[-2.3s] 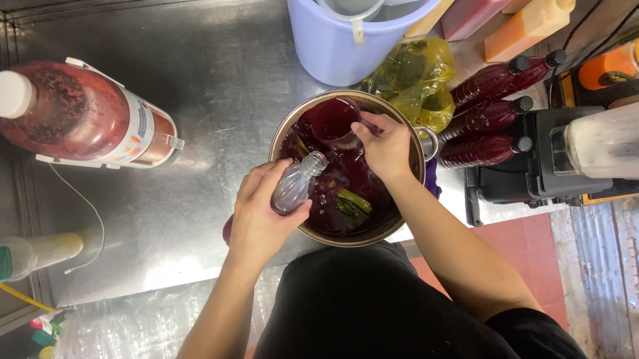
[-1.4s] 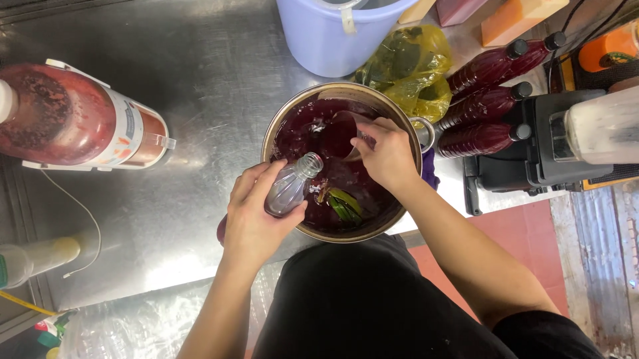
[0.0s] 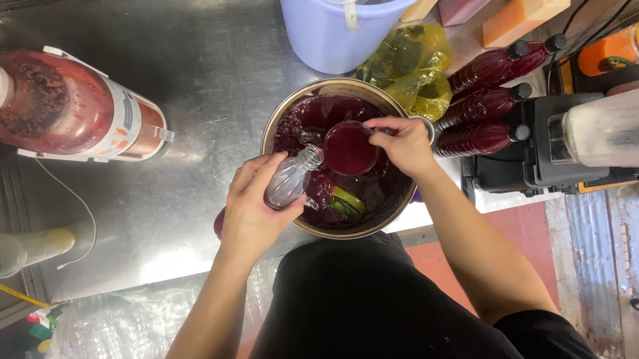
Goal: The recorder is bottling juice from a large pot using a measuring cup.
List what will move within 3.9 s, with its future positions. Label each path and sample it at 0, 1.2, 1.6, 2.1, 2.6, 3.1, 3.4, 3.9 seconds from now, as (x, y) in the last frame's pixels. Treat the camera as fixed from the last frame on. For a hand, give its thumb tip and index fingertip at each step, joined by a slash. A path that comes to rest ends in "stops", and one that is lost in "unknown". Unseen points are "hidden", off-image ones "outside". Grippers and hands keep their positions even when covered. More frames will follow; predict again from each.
small clear measuring cup: (351, 148) (359, 127) stops
right hand: (373, 138)/(367, 125) (386, 99)/(373, 81) (384, 100)/(373, 80) (388, 100)/(376, 79) (386, 98)/(372, 79) stops

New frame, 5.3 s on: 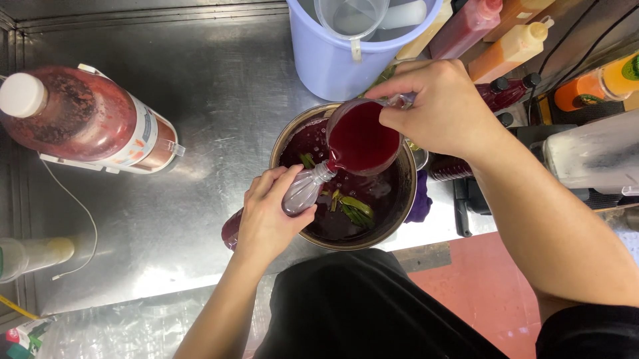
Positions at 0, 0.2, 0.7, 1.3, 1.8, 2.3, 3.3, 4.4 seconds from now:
clear ribbed plastic bottle: (297, 197) (297, 197) (296, 197) (296, 197) (294, 198) (289, 197) (328, 175) (338, 158)
small clear measuring cup: (363, 138) (362, 137) (360, 138) (358, 139) (353, 142) (346, 141) (428, 112) (437, 90)
left hand: (313, 210)/(301, 167) (314, 211)/(301, 167) (312, 208)/(300, 167) (312, 209)/(301, 167) (310, 209)/(298, 168) (307, 206)/(292, 165) (350, 188)/(334, 140) (361, 173)/(343, 124)
right hand: (387, 111)/(371, 94) (388, 112)/(372, 94) (385, 114)/(367, 95) (380, 117)/(361, 97) (376, 117)/(356, 97) (371, 113)/(351, 92) (455, 74)/(430, 46) (475, 62)/(465, 30)

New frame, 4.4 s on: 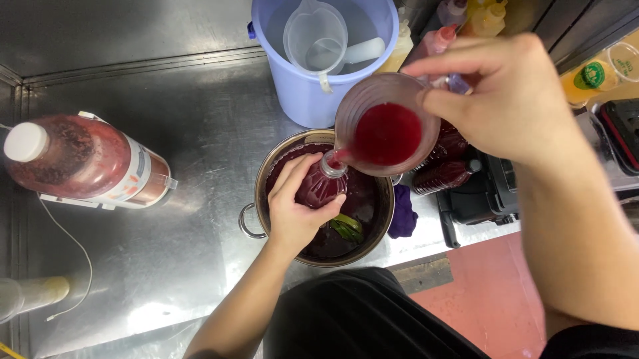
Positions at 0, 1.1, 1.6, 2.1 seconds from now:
clear ribbed plastic bottle: (319, 185) (402, 217) (486, 246) (436, 268)
small clear measuring cup: (386, 125) (381, 194) (382, 189) (382, 189)
left hand: (342, 198)/(321, 154) (416, 236)/(391, 185) (504, 266)/(480, 222) (470, 280)/(430, 259)
right hand: (426, 95)/(412, 70) (394, 199)/(401, 199) (440, 151)/(437, 148) (370, 144)/(367, 140)

